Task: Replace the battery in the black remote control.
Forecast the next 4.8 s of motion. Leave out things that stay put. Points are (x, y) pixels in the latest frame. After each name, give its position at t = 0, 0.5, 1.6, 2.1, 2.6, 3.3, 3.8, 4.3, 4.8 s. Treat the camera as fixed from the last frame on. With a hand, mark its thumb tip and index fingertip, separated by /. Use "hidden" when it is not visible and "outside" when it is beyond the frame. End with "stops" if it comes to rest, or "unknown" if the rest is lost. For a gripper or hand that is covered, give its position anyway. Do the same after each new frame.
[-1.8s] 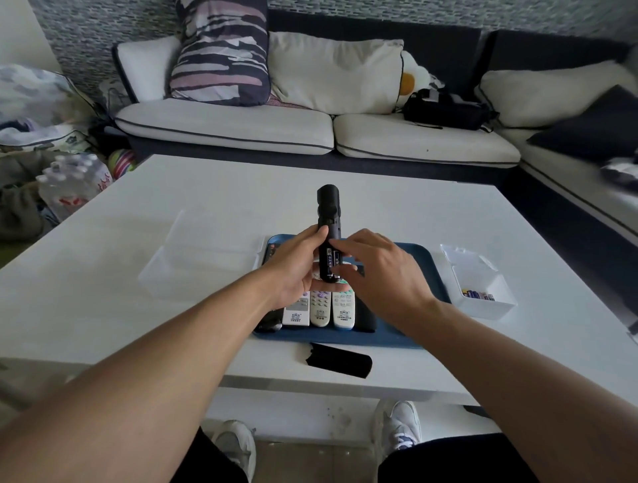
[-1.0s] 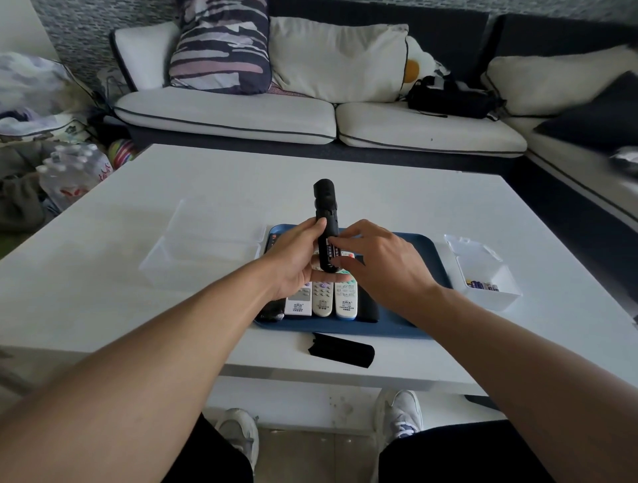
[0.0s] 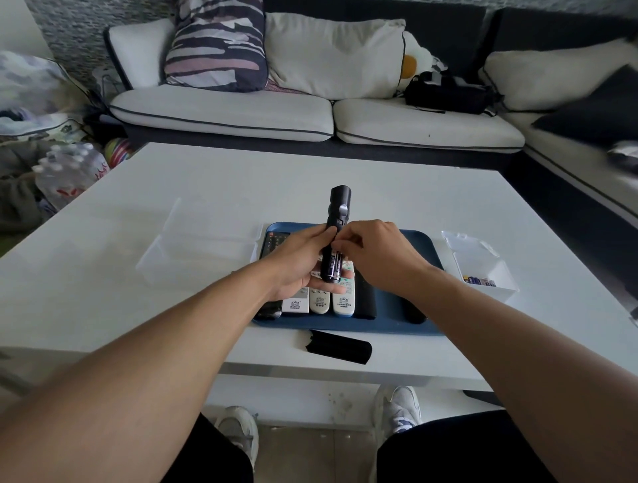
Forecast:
slim black remote control: (336, 233) (327, 223) (309, 209) (314, 218) (312, 218) (307, 214) (317, 219) (318, 224) (313, 232)
small dark battery: (337, 266) (333, 256) (311, 241) (310, 251) (313, 251) (346, 241) hidden hidden hidden
small dark battery: (330, 266) (327, 256) (305, 240) (305, 250) (308, 251) (301, 244) (305, 249) (309, 253) (314, 258)
left hand: (337, 227)/(352, 239) (328, 218)/(342, 230) (304, 205)/(323, 212) (310, 214)/(328, 216) (308, 215)/(328, 218) (305, 208)/(318, 216) (309, 218)/(328, 223) (310, 227)/(331, 229) (301, 234)/(320, 242)
right hand: (338, 241)/(335, 250) (343, 241)/(330, 237) (323, 237)/(308, 234) (322, 228)/(312, 241) (316, 230)/(316, 233) (333, 230)/(324, 229) (302, 252)/(292, 248) (306, 258)/(294, 253) (305, 270)/(292, 257)

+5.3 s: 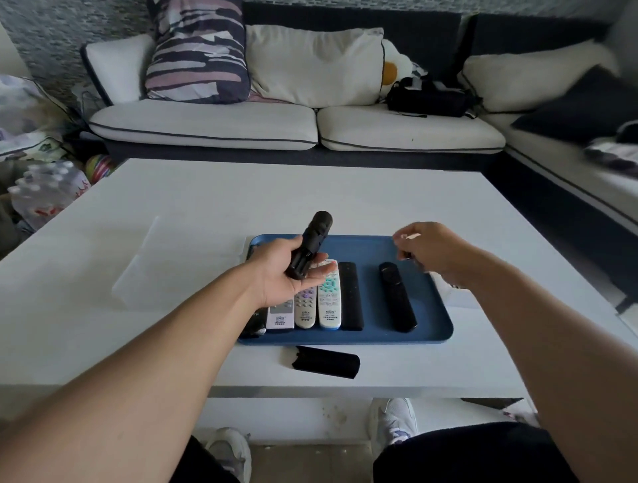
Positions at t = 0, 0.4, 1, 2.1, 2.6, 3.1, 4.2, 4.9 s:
slim black remote control: (310, 245) (346, 235) (340, 238) (311, 269) (313, 278) (306, 299) stops
large clear plastic box: (181, 265) (181, 265) (181, 265) (181, 265) (181, 265) (185, 267) (188, 251) (181, 264)
small dark battery: hidden hidden hidden hidden hidden (218, 292) hidden (306, 251)
left hand: (302, 239)/(320, 251) (334, 232)/(351, 239) (333, 237)/(346, 242) (310, 270)/(317, 274) (286, 264)/(289, 264) (150, 262)/(130, 242) (126, 256)/(128, 246) (151, 254)/(118, 244)
right hand: (398, 240)/(394, 245) (452, 265)/(448, 265) (465, 280)/(453, 280) (316, 295)/(316, 278) (313, 305)/(317, 293) (286, 289)/(291, 287) (234, 275)/(227, 284) (300, 240)/(291, 241)

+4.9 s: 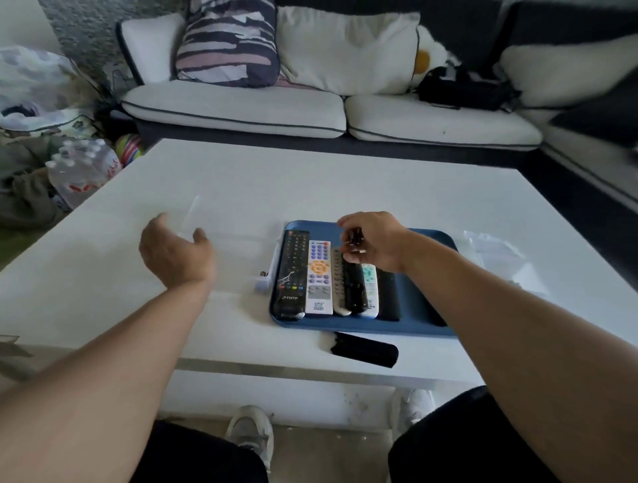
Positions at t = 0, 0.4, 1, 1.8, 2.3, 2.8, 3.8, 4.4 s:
slim black remote control: (354, 283) (354, 283) (367, 273) (343, 239) (319, 232) (317, 232) (348, 227) (361, 230)
beige remote with purple buttons: (339, 283) (339, 283) (339, 283) (339, 283) (350, 285) stops
small dark battery: (353, 238) (388, 280) (386, 265) (384, 246) (380, 254) (375, 263) (349, 244) (356, 260)
left hand: (196, 233)/(165, 220) (350, 267)/(343, 258) (375, 310)/(348, 260) (342, 238)/(339, 240) (321, 225)/(316, 229) (312, 226)/(317, 229) (336, 227)/(352, 229) (357, 239)/(364, 237)
right hand: (344, 227)/(334, 227) (383, 269)/(367, 271) (359, 248)/(364, 252) (365, 225)/(363, 235) (341, 298)/(352, 259) (358, 253)/(351, 251) (349, 236)/(346, 228) (347, 251)/(366, 235)

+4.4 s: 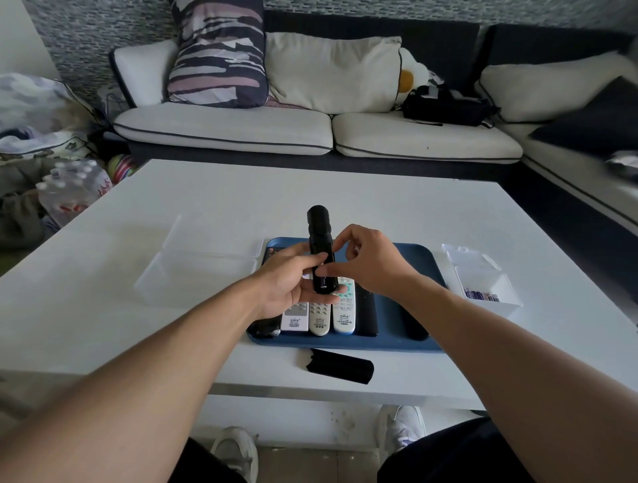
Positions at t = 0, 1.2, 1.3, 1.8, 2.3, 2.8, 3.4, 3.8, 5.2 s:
slim black remote control: (322, 249) (304, 236) (302, 234) (291, 232) (291, 231) (308, 236) (294, 246) (286, 248) (311, 240)
black battery cover: (340, 367) (340, 367) (340, 367) (340, 367) (340, 367) (340, 367) (340, 367) (327, 371) (325, 251)
small dark battery: (324, 277) (318, 260) (316, 259) (311, 256) (312, 258) (319, 268) (307, 275) (304, 274) hidden
small dark battery: hidden (333, 248) (331, 250) (324, 249) (318, 255) (325, 265) (314, 273) (310, 271) hidden
left hand: (328, 256)/(336, 253) (313, 248)/(313, 241) (312, 246)/(312, 241) (311, 246)/(303, 236) (311, 246)/(304, 233) (320, 255)/(320, 236) (310, 262)/(306, 248) (311, 262)/(301, 256) (319, 239)/(273, 205)
right hand: (317, 269)/(336, 252) (335, 254)/(343, 247) (333, 258)/(343, 249) (326, 258)/(325, 246) (319, 264)/(322, 255) (322, 276)/(342, 267) (327, 355)/(340, 348) (342, 367)/(342, 353) (342, 267)/(335, 269)

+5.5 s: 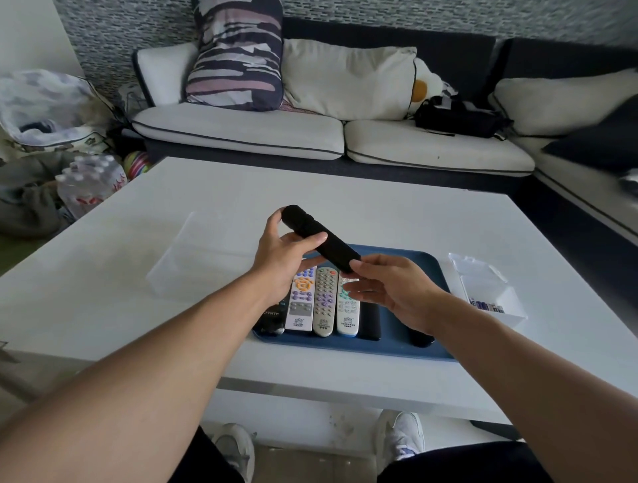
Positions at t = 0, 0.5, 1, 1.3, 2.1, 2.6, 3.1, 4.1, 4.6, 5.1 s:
slim black remote control: (322, 240) (416, 272) (396, 297) (395, 303) (388, 314) stops
slim black remote control: (420, 336) (420, 336) (420, 336) (420, 336) (423, 309) (390, 250) (343, 233) (341, 267) (337, 269) (323, 253)
left hand: (327, 239)/(297, 212) (345, 297)/(344, 271) (350, 316)/(352, 284) (350, 317)/(352, 283) (351, 308)/(352, 280) (364, 259)/(350, 256) (334, 238)/(330, 234) (343, 274)/(336, 258) (345, 275)/(340, 257) (333, 259)/(320, 248)
right hand: (352, 266)/(347, 267) (412, 276)/(402, 273) (400, 321)/(391, 318) (391, 334)/(387, 319) (415, 325)/(429, 312) (397, 258)/(390, 251) (366, 240)/(363, 246) (345, 253)/(335, 253) (345, 255)/(337, 263) (355, 248)/(359, 260)

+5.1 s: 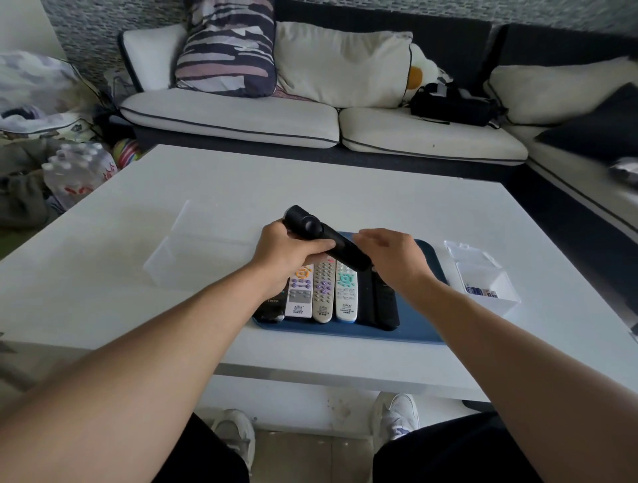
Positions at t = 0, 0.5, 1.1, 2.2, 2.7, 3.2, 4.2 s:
slim black remote control: (327, 238) (324, 238) (287, 247) (337, 235) (331, 230) (340, 246) (331, 230)
black battery cover: hidden (343, 250) (339, 342) (340, 353) stops
small dark battery: hidden hidden (304, 259) (343, 265) (339, 260) (342, 280) (364, 265)
left hand: (332, 246)/(319, 235) (314, 226)/(315, 231) (290, 225)/(292, 237) (334, 231)/(348, 241) (330, 227)/(344, 238) (342, 240)/(352, 257) (326, 223)/(337, 240)
right hand: (354, 236)/(358, 247) (346, 262)/(346, 254) (348, 355)/(349, 329) (347, 266)/(342, 252) (341, 265)/(331, 248) (340, 257)/(339, 259) (362, 257)/(341, 249)

